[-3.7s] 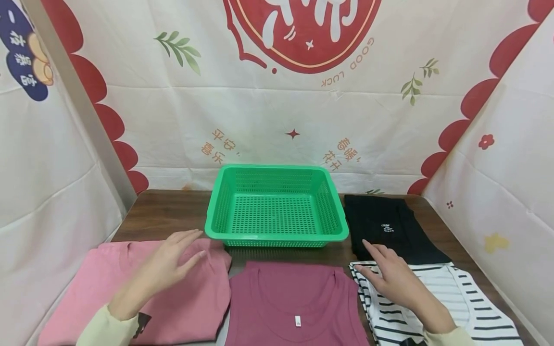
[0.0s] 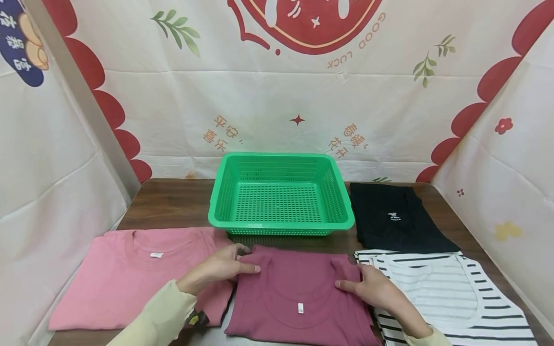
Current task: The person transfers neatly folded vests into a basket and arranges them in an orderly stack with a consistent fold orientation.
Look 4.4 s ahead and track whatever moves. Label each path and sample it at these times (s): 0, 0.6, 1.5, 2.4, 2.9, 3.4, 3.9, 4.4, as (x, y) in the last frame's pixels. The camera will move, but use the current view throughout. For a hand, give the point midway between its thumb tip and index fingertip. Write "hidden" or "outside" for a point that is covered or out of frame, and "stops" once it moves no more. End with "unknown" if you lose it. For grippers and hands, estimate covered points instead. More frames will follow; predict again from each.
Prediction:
folded dark mauve vest: (299, 295) (301, 296) (302, 297) (300, 297) (298, 292) (298, 276) (294, 256) (287, 241)
left hand: (265, 263) (269, 279) (277, 285) (268, 286) (262, 281) (260, 260) (257, 243) (248, 233)
right hand: (350, 281) (349, 280) (344, 281) (346, 276) (349, 270) (353, 256) (350, 238) (342, 223)

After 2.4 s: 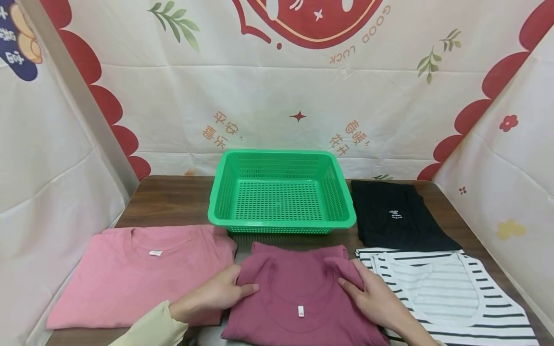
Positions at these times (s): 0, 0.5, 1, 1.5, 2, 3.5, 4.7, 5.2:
folded dark mauve vest: (301, 296) (299, 292) (299, 276) (295, 256) (288, 240) (284, 209) (281, 194) (282, 190)
left hand: (269, 285) (263, 281) (261, 259) (258, 242) (248, 232) (248, 201) (250, 188) (252, 183)
right hand: (347, 276) (351, 269) (355, 256) (352, 238) (344, 222) (333, 190) (328, 182) (328, 178)

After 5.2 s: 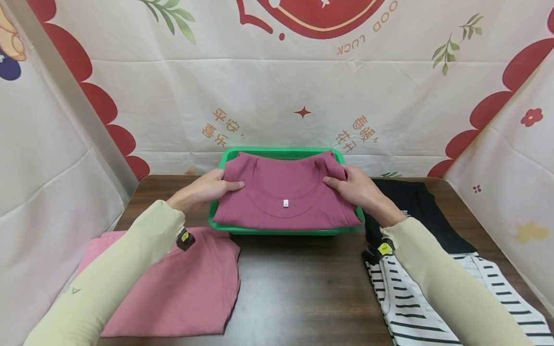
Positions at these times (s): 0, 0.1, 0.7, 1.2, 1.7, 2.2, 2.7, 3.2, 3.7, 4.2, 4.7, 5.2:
right hand: (334, 179) (334, 178) (330, 178) (332, 178) (335, 179) (335, 181) (333, 184) (331, 186) stops

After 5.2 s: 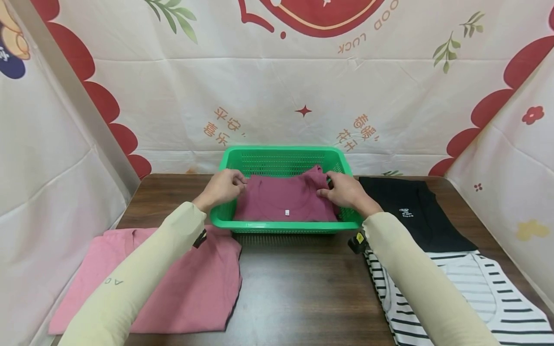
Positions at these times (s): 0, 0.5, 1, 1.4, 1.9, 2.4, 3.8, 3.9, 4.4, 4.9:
left hand: (254, 186) (253, 185) (254, 185) (255, 185) (259, 187) (249, 191) (207, 213) (205, 215) (184, 223) (161, 234)
right hand: (329, 185) (331, 185) (334, 185) (334, 185) (332, 188) (321, 192) (294, 218) (293, 220) (283, 233) (273, 250)

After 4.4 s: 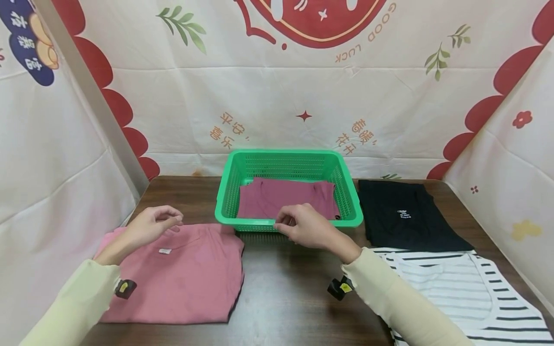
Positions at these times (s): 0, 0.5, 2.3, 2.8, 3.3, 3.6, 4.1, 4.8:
left hand: (191, 219) (169, 229) (129, 241) (122, 242) (121, 248) (124, 248) (128, 248) (128, 249)
right hand: (283, 228) (273, 245) (261, 259) (260, 259) (256, 260) (252, 261) (248, 265) (236, 270)

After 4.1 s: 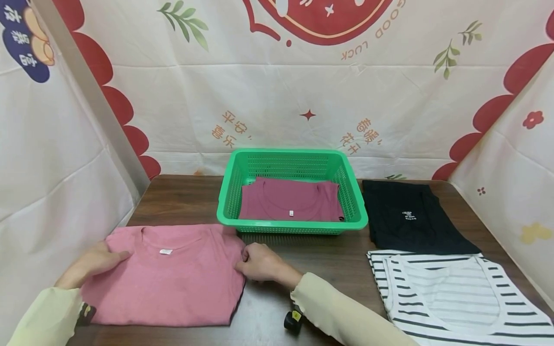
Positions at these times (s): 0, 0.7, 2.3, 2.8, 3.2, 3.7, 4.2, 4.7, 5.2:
right hand: (251, 267) (239, 273) (225, 266) (224, 262) (224, 258) (222, 258) (215, 260) (215, 261) (221, 248)

